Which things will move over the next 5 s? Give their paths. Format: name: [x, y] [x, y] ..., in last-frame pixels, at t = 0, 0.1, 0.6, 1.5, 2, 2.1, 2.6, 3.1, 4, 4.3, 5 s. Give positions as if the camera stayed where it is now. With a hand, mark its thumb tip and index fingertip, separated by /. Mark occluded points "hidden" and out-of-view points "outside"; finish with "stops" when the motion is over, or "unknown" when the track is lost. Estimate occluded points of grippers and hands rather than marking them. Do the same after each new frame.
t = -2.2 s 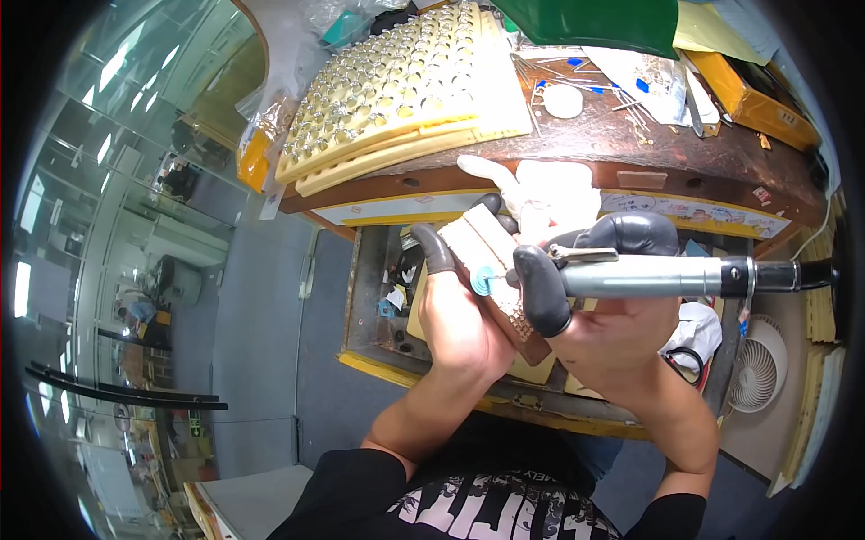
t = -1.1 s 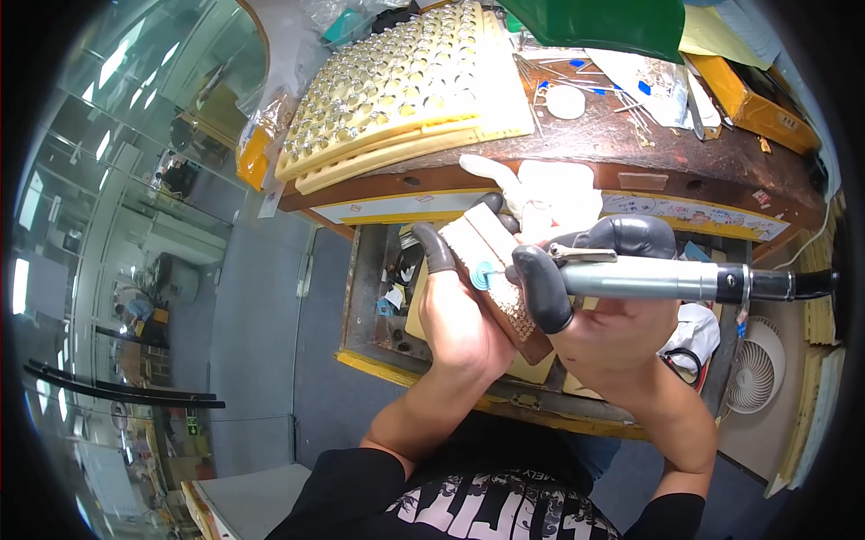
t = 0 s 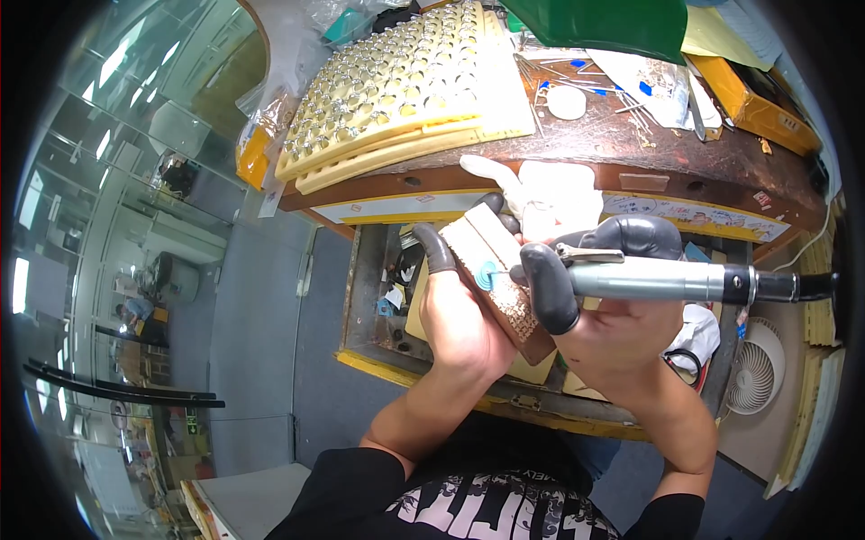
wooden block wrapped with rose-gold chains: [497, 282] [497, 282] [497, 282] [497, 282] [497, 279] [497, 281] [444, 281] [496, 261] [445, 241] [405, 252] [434, 258]
silver rotary handpiece with blue polishing wheel: [646, 279] [645, 279] [640, 283] [653, 282] [648, 288] [661, 286] [655, 366] [658, 334] [701, 256] [675, 236] [649, 265]
left hand: [401, 232]/[488, 194] [400, 232]/[487, 192] [404, 232]/[491, 191] [402, 231]/[495, 195] [410, 229]/[498, 192] [405, 226]/[506, 196] [330, 246]/[414, 189] [379, 249]/[464, 178] [450, 287]/[390, 199] [422, 295]/[348, 218] [451, 301]/[392, 221]
right hand: [531, 259]/[541, 260] [531, 261]/[544, 268] [528, 264]/[543, 270] [538, 274]/[544, 270] [538, 272]/[551, 274] [541, 273]/[563, 260] [568, 360]/[598, 354] [576, 335]/[607, 332] [566, 282]/[620, 240] [546, 247]/[598, 203] [534, 274]/[565, 231]

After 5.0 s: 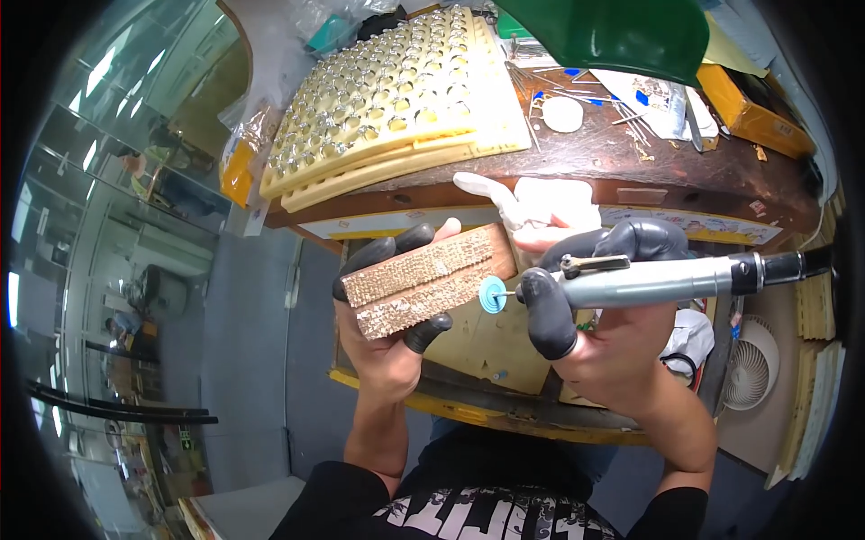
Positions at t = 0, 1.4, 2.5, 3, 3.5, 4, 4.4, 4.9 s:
silver rotary handpiece with blue polishing wheel: [649, 282] [642, 273] [646, 274] [653, 273] [636, 278] [644, 274] [636, 275] [619, 284]
right hand: [532, 294]/[564, 250] [535, 271]/[537, 256] [540, 271]/[548, 257] [537, 270]/[555, 249] [528, 281]/[538, 245] [526, 278]/[538, 254] [517, 284]/[528, 259] [513, 283]/[519, 261]

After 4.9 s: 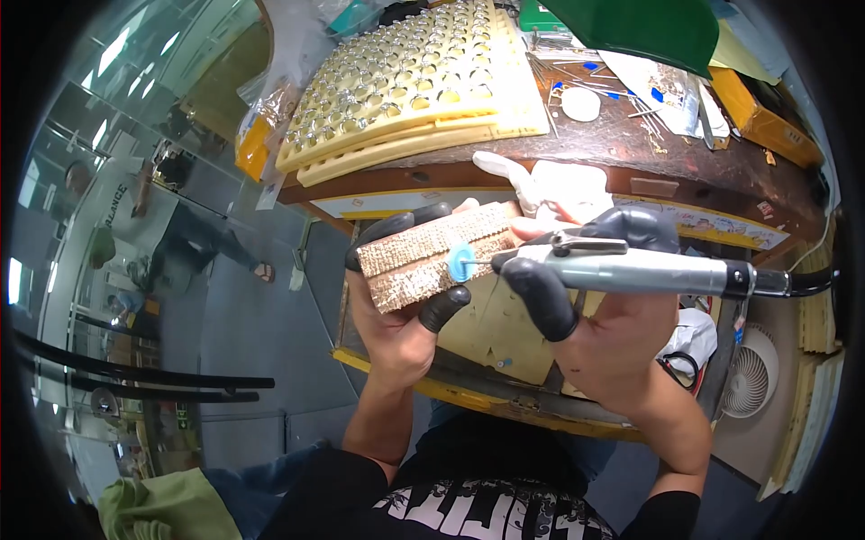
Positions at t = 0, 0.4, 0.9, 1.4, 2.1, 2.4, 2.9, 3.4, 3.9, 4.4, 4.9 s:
silver rotary handpiece with blue polishing wheel: [632, 270] [640, 273] [642, 262] [619, 274] [618, 275] [618, 274] [632, 272] [634, 270] [640, 271] [634, 271] [677, 250]
left hand: [466, 301]/[399, 220] [463, 302]/[394, 216] [473, 304]/[403, 223] [476, 306]/[408, 225] [475, 307]/[406, 227] [476, 311]/[407, 227] [480, 308]/[411, 225] [477, 306]/[411, 228] [474, 303]/[411, 226] [471, 302]/[404, 228] [414, 306]/[412, 213]
right hand: [529, 263]/[537, 241] [536, 267]/[542, 244] [534, 263]/[541, 238] [514, 271]/[523, 244] [503, 280]/[529, 244] [502, 281]/[537, 243] [511, 276]/[530, 242] [514, 274]/[534, 245] [516, 272]/[545, 253] [505, 278]/[540, 253] [583, 236]/[617, 211]

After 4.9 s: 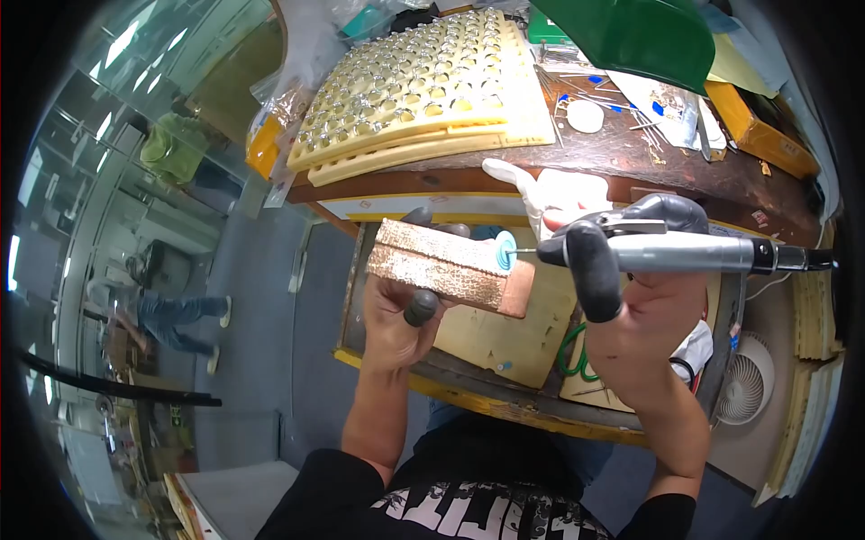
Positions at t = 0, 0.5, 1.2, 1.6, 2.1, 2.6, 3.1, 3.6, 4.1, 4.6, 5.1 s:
wooden block wrapped with rose-gold chains: [450, 267] [461, 267] [467, 276] [468, 278] [469, 280] [471, 281] [478, 284] [482, 286] stops
silver rotary handpiece with blue polishing wheel: [672, 252] [668, 263] [650, 268] [664, 265] [648, 278] [635, 278] [662, 273] [635, 271] [672, 261] [646, 267] [663, 266]
left hand: [423, 302]/[421, 215] [456, 324]/[437, 219] [474, 323]/[431, 231] unknown
right hand: [584, 239]/[617, 216] [574, 247]/[597, 229] [547, 254]/[564, 239] [573, 244]/[586, 233] [540, 263]/[551, 244] [531, 264]/[538, 251] [552, 254]/[581, 243] [525, 266]/[547, 260] [583, 237]/[589, 233] [537, 253]/[563, 250] [570, 242]/[570, 239]

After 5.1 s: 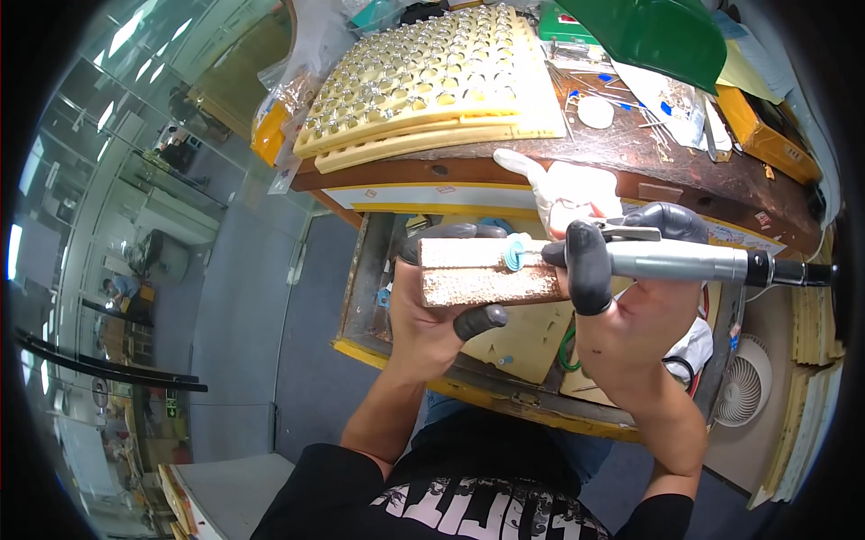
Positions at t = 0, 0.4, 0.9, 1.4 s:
silver rotary handpiece with blue polishing wheel: [670, 261] [652, 263] [662, 265] [653, 270]
right hand: [580, 234]/[580, 232] [549, 246]/[564, 245] [557, 240]/[580, 244] [538, 249]/[568, 237]

